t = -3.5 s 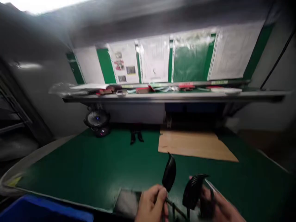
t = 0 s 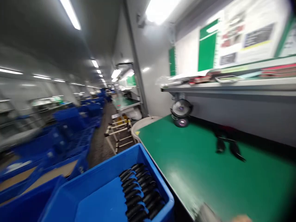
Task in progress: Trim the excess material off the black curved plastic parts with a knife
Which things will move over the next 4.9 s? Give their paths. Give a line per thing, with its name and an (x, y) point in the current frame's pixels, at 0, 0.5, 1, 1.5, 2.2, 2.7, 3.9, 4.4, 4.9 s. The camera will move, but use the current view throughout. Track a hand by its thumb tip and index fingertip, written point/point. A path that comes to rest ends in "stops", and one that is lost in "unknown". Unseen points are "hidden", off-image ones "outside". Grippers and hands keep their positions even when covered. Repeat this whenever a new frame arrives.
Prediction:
black curved plastic part: hidden outside outside outside outside outside outside (278, 199) (286, 207)
left hand: outside/(234, 207) (266, 207)/(281, 213) (272, 207)/(278, 212) (265, 201)/(280, 219) (265, 204)/outside (261, 200)/outside (270, 207)/(278, 212) (293, 204)/(287, 202) outside

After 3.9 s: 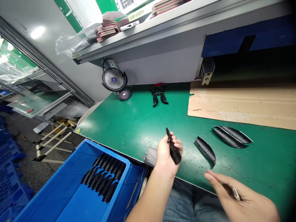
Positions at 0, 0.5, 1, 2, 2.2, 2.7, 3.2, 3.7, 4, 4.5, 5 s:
black curved plastic part: (174, 149) (173, 126) (174, 129) stops
black curved plastic part: (206, 151) (209, 154) (182, 156) (177, 154) (178, 155) (178, 154) (184, 155) (164, 122) (166, 123) (162, 128) (165, 129)
black curved plastic part: (228, 138) (228, 138) (228, 138) (228, 138) (228, 138) (228, 138) (228, 138) (228, 138) (221, 132) (223, 159) (218, 170)
utility knife: hidden (238, 172) (226, 173) (199, 175) (199, 175) (199, 171) (211, 174) (233, 184) (231, 143) (241, 180) (249, 204)
left hand: (171, 133)/(172, 133) (179, 123)/(178, 124) (177, 137)/(180, 141) (163, 134)/(172, 143) (164, 134)/(173, 143) (162, 134)/(169, 141) (170, 132)/(176, 139) (168, 120)/(167, 120) (169, 122)/(169, 120) (174, 133)/(176, 126) (193, 141)/(196, 143)

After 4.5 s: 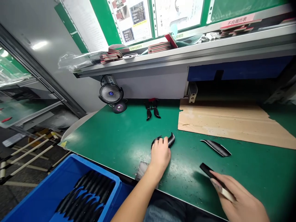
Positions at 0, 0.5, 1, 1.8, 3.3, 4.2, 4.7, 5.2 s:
black curved plastic part: (208, 172) (203, 182) (193, 172) (178, 177) (180, 179) (204, 159) (205, 160) (206, 161)
black curved plastic part: (217, 148) (217, 148) (217, 148) (217, 148) (217, 148) (217, 148) (198, 157) (180, 176)
utility knife: (224, 192) (229, 214) (219, 192) (193, 192) (195, 185) (226, 167) (226, 170) (195, 191)
left hand: (166, 147)/(168, 140) (182, 154)/(185, 157) (182, 156)/(180, 152) (157, 154)/(160, 175) (161, 156)/(163, 177) (185, 159)/(180, 154) (192, 154)/(184, 147) (161, 154)/(163, 171)
right hand: (217, 187)/(212, 176) (220, 200)/(206, 191) (200, 184)/(196, 178) (194, 192)/(188, 172) (199, 191)/(187, 181) (221, 165)/(222, 168) (210, 162)/(209, 162) (197, 190)/(192, 170)

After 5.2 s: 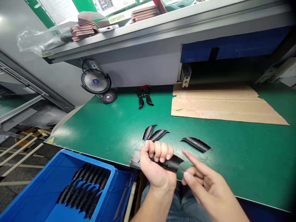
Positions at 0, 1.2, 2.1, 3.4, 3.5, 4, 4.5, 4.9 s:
black curved plastic part: (148, 132) (148, 132) (148, 132) (156, 181) (149, 189) (133, 163) (138, 176) (141, 163)
black curved plastic part: (170, 162) (172, 168) (175, 169) (193, 151) stops
utility knife: (186, 174) (187, 173) (200, 175) hidden hidden (208, 172) stops
left hand: (149, 142)/(152, 159) (152, 147)/(155, 166) (158, 145)/(161, 163) (156, 181)/(160, 179) (147, 183)/(152, 182) (117, 148)/(120, 147) (115, 151)/(117, 150) (116, 151)/(118, 150)
right hand: (188, 173)/(183, 154) (186, 176)/(175, 170) (188, 168)/(183, 167) unknown

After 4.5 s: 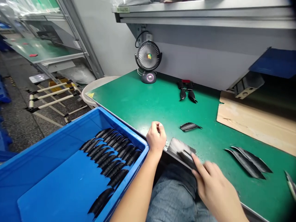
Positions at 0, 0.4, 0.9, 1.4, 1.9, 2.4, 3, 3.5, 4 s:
black curved plastic part: (188, 158) (189, 148) (192, 155) (189, 164) (182, 144) (196, 164) (192, 161) (180, 146) (225, 150)
right hand: (192, 168)/(189, 153) (196, 169)/(200, 157) (195, 167)/(198, 154) (201, 172)/(188, 152) (192, 164)/(193, 151) (191, 163)/(192, 148) (191, 161)/(188, 147) (192, 161)/(189, 147) (221, 167)/(220, 150)

